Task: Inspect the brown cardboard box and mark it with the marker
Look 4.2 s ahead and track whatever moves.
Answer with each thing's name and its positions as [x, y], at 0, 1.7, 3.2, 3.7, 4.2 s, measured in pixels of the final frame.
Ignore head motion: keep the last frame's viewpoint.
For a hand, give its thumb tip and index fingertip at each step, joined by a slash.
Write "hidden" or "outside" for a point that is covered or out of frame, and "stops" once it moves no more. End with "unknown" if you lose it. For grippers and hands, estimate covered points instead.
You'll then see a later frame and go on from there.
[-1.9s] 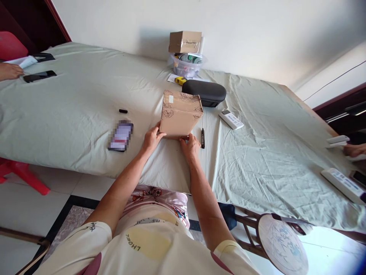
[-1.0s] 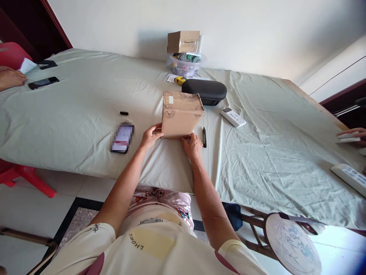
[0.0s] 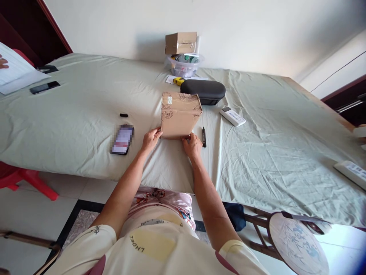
black marker: [204, 137] [206, 130] [208, 126] [199, 134] [199, 134]
left hand: [161, 131]/[162, 128] [171, 113]/[170, 102] [173, 122]/[166, 103] [164, 127]/[161, 109] [129, 135]/[115, 133]
right hand: [184, 139]/[186, 135] [201, 132]/[205, 126] [204, 127]/[206, 119] [191, 138]/[195, 132] [190, 137]/[195, 132]

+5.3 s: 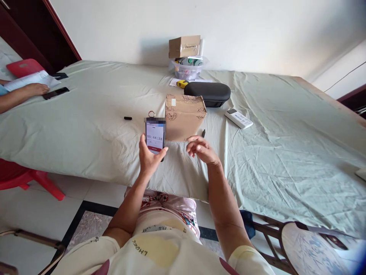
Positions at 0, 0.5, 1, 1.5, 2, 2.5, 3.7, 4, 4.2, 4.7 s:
brown cardboard box with scribbles: [184, 118] [184, 118] [184, 118] [184, 118] [181, 117] [181, 113] [178, 118] stops
smartphone with lit screen: [155, 136] [174, 138] [138, 132] [127, 141] stops
left hand: [164, 147]/[146, 135] [185, 147]/[161, 135] [145, 143]/[130, 133] [142, 141]/[131, 130] [169, 128]/[166, 120] [174, 135]/[160, 122] [165, 133]/[165, 127] [167, 132]/[165, 128] [167, 139]/[165, 134] [173, 139]/[167, 136]
right hand: [195, 146]/[186, 141] [179, 161]/[177, 162] [180, 156]/[173, 151] [187, 150]/[185, 154] [195, 143]/[196, 134] [184, 142]/[193, 131] [196, 136]/[193, 131] [192, 139]/[190, 133] [191, 142]/[192, 135] [187, 143]/[192, 138]

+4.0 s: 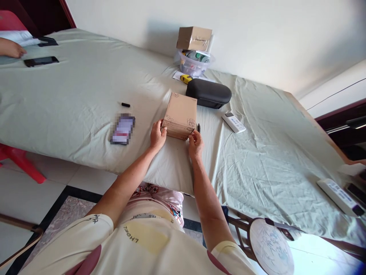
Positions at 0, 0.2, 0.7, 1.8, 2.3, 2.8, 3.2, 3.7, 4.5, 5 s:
brown cardboard box with scribbles: [180, 116] [180, 116] [182, 115] [180, 112] [174, 112] [173, 112] [178, 115] [182, 115] [183, 106] [187, 105]
left hand: [166, 125]/[164, 120] [164, 132]/[163, 127] [171, 133]/[165, 129] [169, 125]/[163, 116] [163, 123]/[156, 113] [160, 125]/[160, 112] [170, 129]/[165, 117] [171, 134]/[164, 125] [167, 131]/[165, 117] [164, 130]/[166, 118]
right hand: [189, 135]/[188, 130] [188, 138]/[190, 131] [184, 139]/[189, 134] [185, 136]/[186, 135] [185, 134]/[187, 130] [184, 134]/[184, 134] [182, 138]/[181, 143] [187, 143]/[195, 124] [177, 140]/[185, 125] [183, 136]/[186, 132]

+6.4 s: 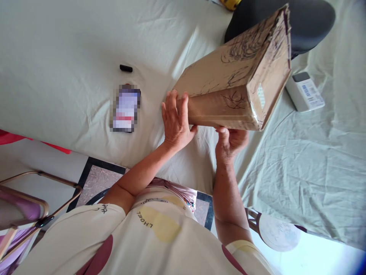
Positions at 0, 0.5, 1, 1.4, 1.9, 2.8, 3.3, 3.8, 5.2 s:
brown cardboard box with scribbles: [237, 80] [232, 84] [222, 87] [212, 89] [210, 89] [209, 92] [208, 94] [207, 85] [218, 80]
left hand: [199, 121]/[185, 92] [188, 123]/[190, 93] [201, 122]/[195, 95] [201, 120]/[201, 100] [200, 122]/[206, 110] [206, 118]/[177, 84] [198, 116]/[186, 95] [209, 131]/[208, 108] [180, 112]/[183, 102]

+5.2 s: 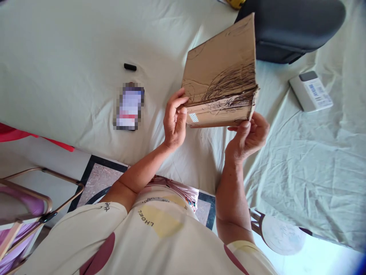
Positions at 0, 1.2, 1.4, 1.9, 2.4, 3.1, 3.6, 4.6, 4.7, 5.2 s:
brown cardboard box with scribbles: [222, 78] [218, 78] [218, 75] [218, 68] [224, 77] [230, 80] [230, 89] [228, 84] [228, 84] [218, 90]
black marker: [237, 115] [237, 115] [237, 115] [238, 109] [249, 112] [247, 125] stops
left hand: [183, 110]/[187, 100] [184, 105]/[186, 97] [186, 107]/[180, 91] [214, 124]/[202, 87] [194, 115]/[200, 95] [198, 119]/[205, 105] [190, 117]/[198, 101] [188, 106]/[173, 83] [191, 107]/[176, 83] [199, 111]/[176, 82]
right hand: [245, 124]/[246, 111] [201, 129]/[206, 126] [197, 129]/[199, 128] [220, 123]/[224, 116] [232, 126]/[243, 118] [202, 125]/[213, 101] [240, 116]/[285, 93] [229, 120]/[253, 103] [233, 119]/[261, 103] [238, 121]/[254, 105]

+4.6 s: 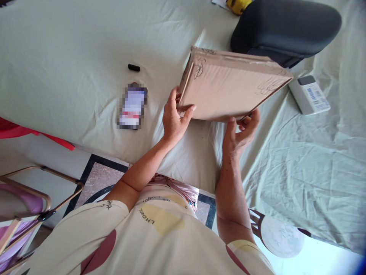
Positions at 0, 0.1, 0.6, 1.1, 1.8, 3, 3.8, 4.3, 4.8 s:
brown cardboard box with scribbles: [230, 86] [230, 85] [220, 91] [220, 91] [220, 91] [225, 88] stops
black marker: [249, 124] [249, 124] [249, 124] [249, 124] hidden [262, 125] [207, 133] [200, 131] [249, 127]
left hand: [191, 106]/[176, 84] [193, 107]/[179, 83] [201, 111]/[180, 83] [197, 112]/[193, 93] [193, 109]/[193, 93] [188, 105]/[195, 90] [188, 105]/[194, 91] [184, 105]/[196, 91] [185, 107]/[195, 89]
right hand: [230, 121]/[253, 105] [234, 120]/[262, 105] [240, 122]/[255, 106] [196, 125]/[201, 107] [242, 122]/[254, 103] [246, 122]/[259, 116] [196, 135]/[197, 129] [194, 131]/[192, 125] [237, 133]/[240, 123]

